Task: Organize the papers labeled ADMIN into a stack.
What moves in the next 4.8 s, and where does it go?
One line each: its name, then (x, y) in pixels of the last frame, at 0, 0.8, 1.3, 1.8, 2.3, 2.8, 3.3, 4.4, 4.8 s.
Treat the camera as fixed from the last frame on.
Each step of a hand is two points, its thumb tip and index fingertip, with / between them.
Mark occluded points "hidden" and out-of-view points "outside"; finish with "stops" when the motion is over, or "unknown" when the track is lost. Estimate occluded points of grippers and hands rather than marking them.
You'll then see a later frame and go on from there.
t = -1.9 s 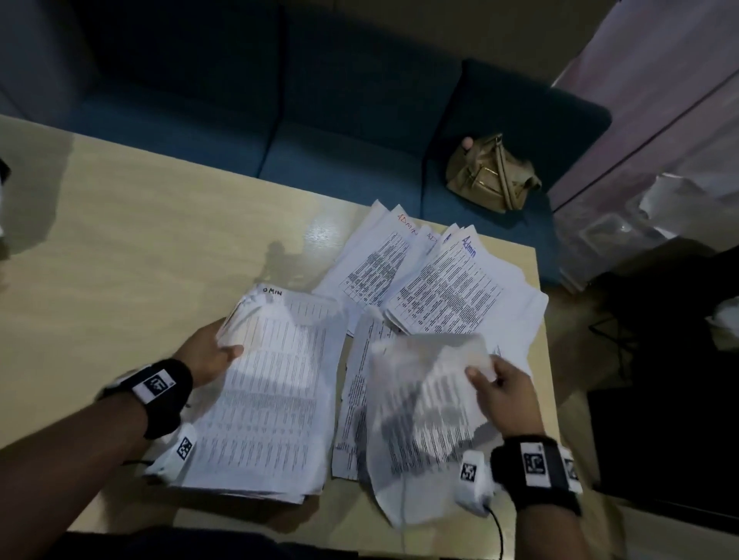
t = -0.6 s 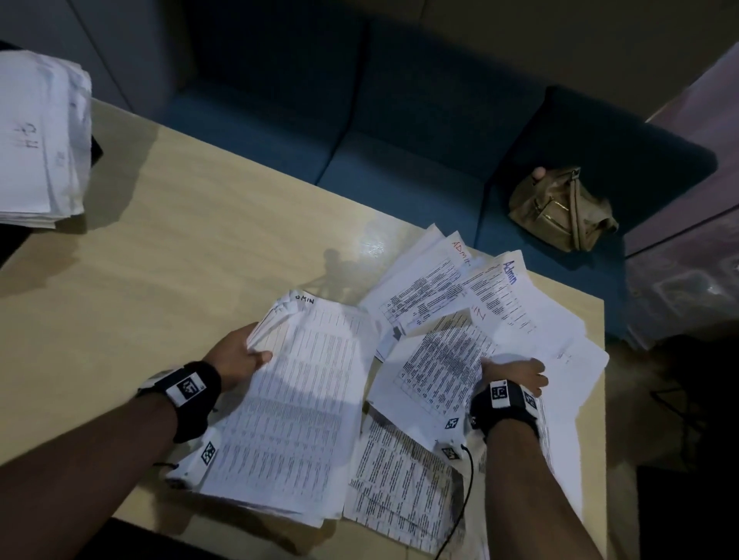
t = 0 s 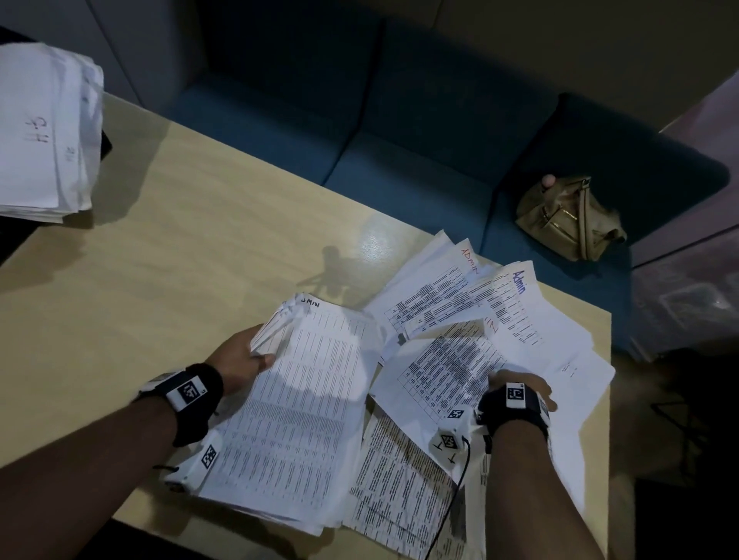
thick stack of ADMIN papers: (296, 416) (295, 413) (262, 409) (273, 431) (275, 439) (286, 434) (288, 436) (279, 447) (261, 479)
printed sheet marked ADMIN and I.T: (456, 388) (480, 388) (368, 417) (294, 435) (286, 442) (293, 425) (294, 421) (284, 440) hidden
printed sheet marked Admin in blue: (532, 338) (534, 304) (319, 318) (269, 315) (259, 307) hidden hidden hidden hidden
printed sheet marked ADMIN and I.T: hidden hidden (520, 453) (520, 453) (520, 453) (520, 453) (440, 465) (500, 421) (292, 432)
left hand: (273, 357)/(282, 327) (273, 355)/(282, 327) (272, 343)/(275, 324) (286, 348)/(271, 295) (273, 331)/(284, 324) (273, 316)/(265, 301) (291, 329)/(287, 319) (270, 353)/(286, 323) (275, 335)/(288, 329)

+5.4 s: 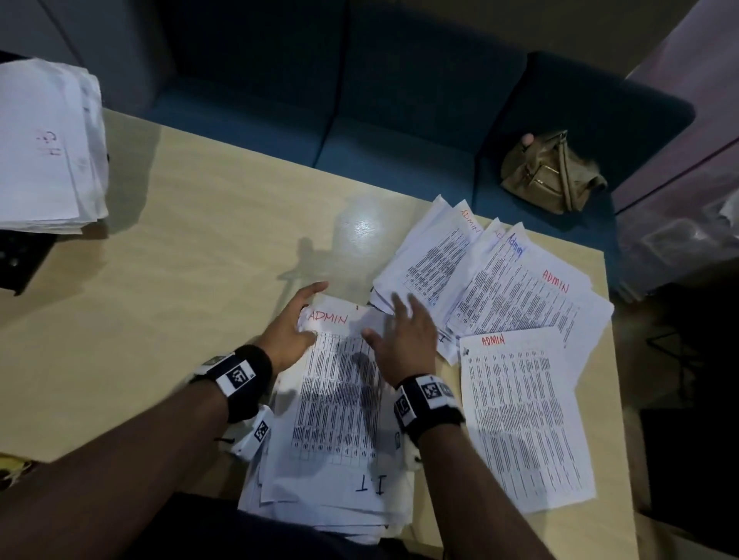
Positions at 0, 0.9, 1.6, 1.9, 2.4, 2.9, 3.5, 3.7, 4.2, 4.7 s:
thick stack of ADMIN papers: (333, 421) (349, 402) (349, 400) (350, 401) (322, 407) (340, 413) (351, 398) (355, 396) (356, 404) (353, 406)
printed sheet marked ADMIN and I.T: (341, 404) (357, 392) (355, 389) (355, 392) (324, 394) hidden hidden hidden hidden hidden
printed sheet marked ADMIN in red: (525, 418) (493, 411) (516, 347) (555, 338) (410, 377) (349, 400) (355, 386) (360, 385) (363, 396) (359, 399)
printed sheet marked ADMIN in red: (525, 303) (525, 303) (525, 303) (564, 303) hidden hidden hidden hidden hidden hidden
printed sheets marked Admin in blue: hidden hidden hidden (517, 281) (517, 281) (517, 281) (492, 299) (500, 319) (505, 346) (492, 357)
left hand: (313, 341)/(331, 287) (325, 329)/(326, 318) (322, 333)/(326, 316) (325, 331)/(327, 310) (324, 316)/(316, 312) (325, 326)/(331, 294) (331, 327)/(327, 292) (338, 323)/(332, 281) (334, 332)/(324, 299) (330, 333)/(320, 302)
right hand: (365, 327)/(398, 293) (535, 391)/(543, 388) (558, 355)/(583, 347) (616, 343)/(634, 349) (455, 345)/(462, 335) (403, 348)/(417, 335) (452, 366)/(453, 370) (472, 363)/(481, 368) (503, 377)/(561, 374) (514, 384)/(527, 375)

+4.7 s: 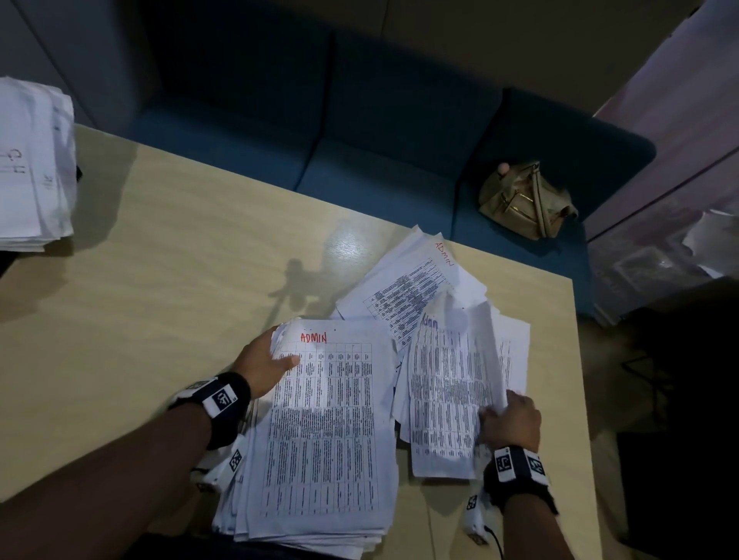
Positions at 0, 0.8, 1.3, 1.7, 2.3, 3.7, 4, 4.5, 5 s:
thick stack of ADMIN papers: (320, 433) (321, 434) (320, 432) (319, 430) (318, 430) (297, 439) (301, 441) (305, 436) (289, 430)
printed sheets marked Admin in blue: (453, 387) (455, 393) (456, 398) (460, 401) (476, 370) (265, 422) (277, 415) (301, 418) (274, 422)
printed sheets marked ADMIN in red: hidden hidden hidden hidden hidden (465, 377) (465, 377) (446, 378) (447, 373)
left hand: (299, 357)/(291, 325) (300, 356)/(287, 327) (302, 356)/(294, 328) (299, 359)/(293, 332) (300, 356)/(293, 329) (300, 362)/(307, 315) (299, 362)/(303, 319) (298, 373)/(297, 348) (266, 368)/(271, 351)
right hand: (484, 410)/(497, 401) (478, 414)/(522, 401) (479, 416)/(516, 397) (477, 418)/(517, 396) (516, 374)/(514, 379) (326, 345)/(344, 317) (411, 333)/(421, 318) (482, 389)/(487, 389) (477, 400)/(486, 398)

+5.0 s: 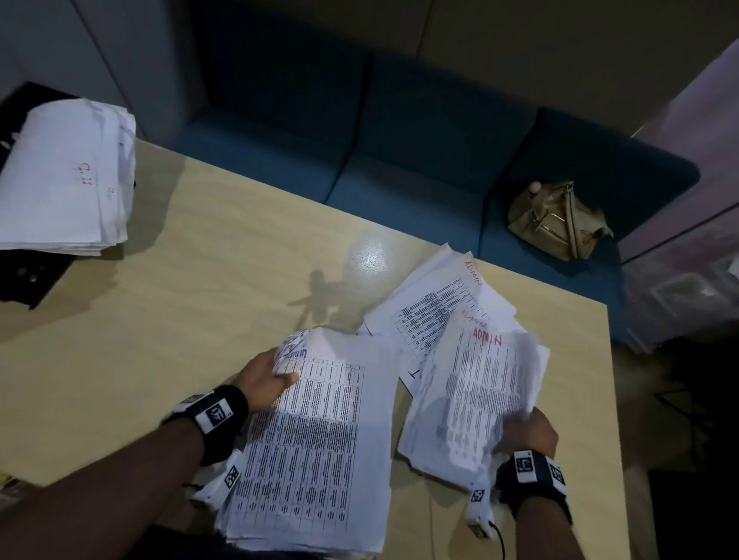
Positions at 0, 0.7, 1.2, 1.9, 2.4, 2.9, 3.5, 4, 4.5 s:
thick stack of ADMIN papers: (314, 441) (305, 438) (292, 446) (305, 443) (286, 416) (278, 409) (265, 415) (272, 408) (262, 421)
printed sheets marked ADMIN in red: (473, 395) (487, 377) (337, 398) (312, 434) (287, 407) (282, 403) (251, 408) (265, 402) hidden
printed sheets marked ADMIN and I.T: (430, 309) (430, 309) (430, 309) (430, 309) (467, 359) (422, 352) (334, 351) (386, 288) (310, 334)
left hand: (295, 378)/(300, 362) (285, 373)/(285, 350) (284, 336)/(282, 323) (300, 375)/(302, 333) (252, 347)/(256, 326) (248, 335)/(250, 329) (243, 332)/(246, 323) (243, 334)/(246, 325) (242, 329)/(247, 319)
right hand: (504, 425)/(513, 424) (532, 402)/(533, 413) (385, 399)/(401, 385) (323, 350)/(331, 322) (464, 394)/(485, 391) (458, 382)/(474, 374) (385, 373)/(395, 359) (452, 304)/(456, 312) (379, 343)/(393, 328)

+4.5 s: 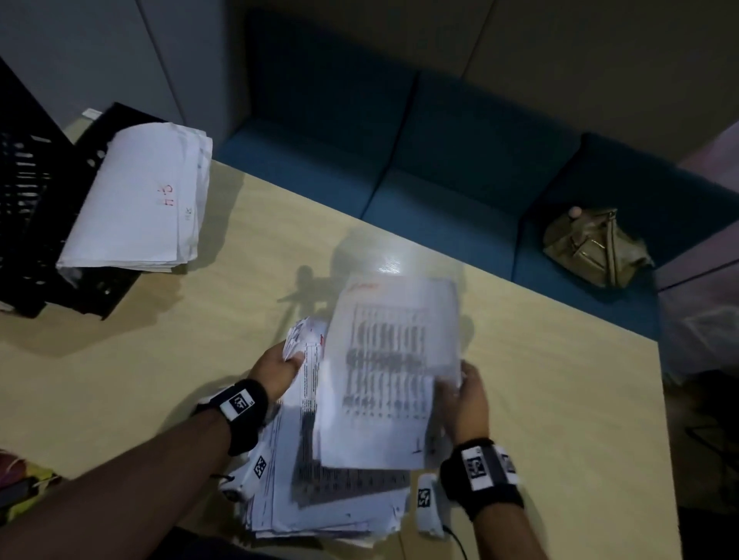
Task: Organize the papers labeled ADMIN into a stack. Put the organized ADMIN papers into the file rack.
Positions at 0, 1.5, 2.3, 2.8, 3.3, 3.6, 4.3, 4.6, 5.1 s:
thick stack of ADMIN papers: (318, 445) (363, 402) (424, 325) (346, 348) (70, 242) outside outside outside outside
left hand: (301, 350)/(303, 339) (339, 353)/(336, 334) (391, 355)/(390, 359) (287, 309)/(290, 323) outside outside outside outside outside
right hand: (439, 375)/(452, 360) (410, 361)/(437, 343) (415, 346)/(437, 340) (393, 355)/(395, 334) (215, 257)/(225, 247) outside outside outside outside

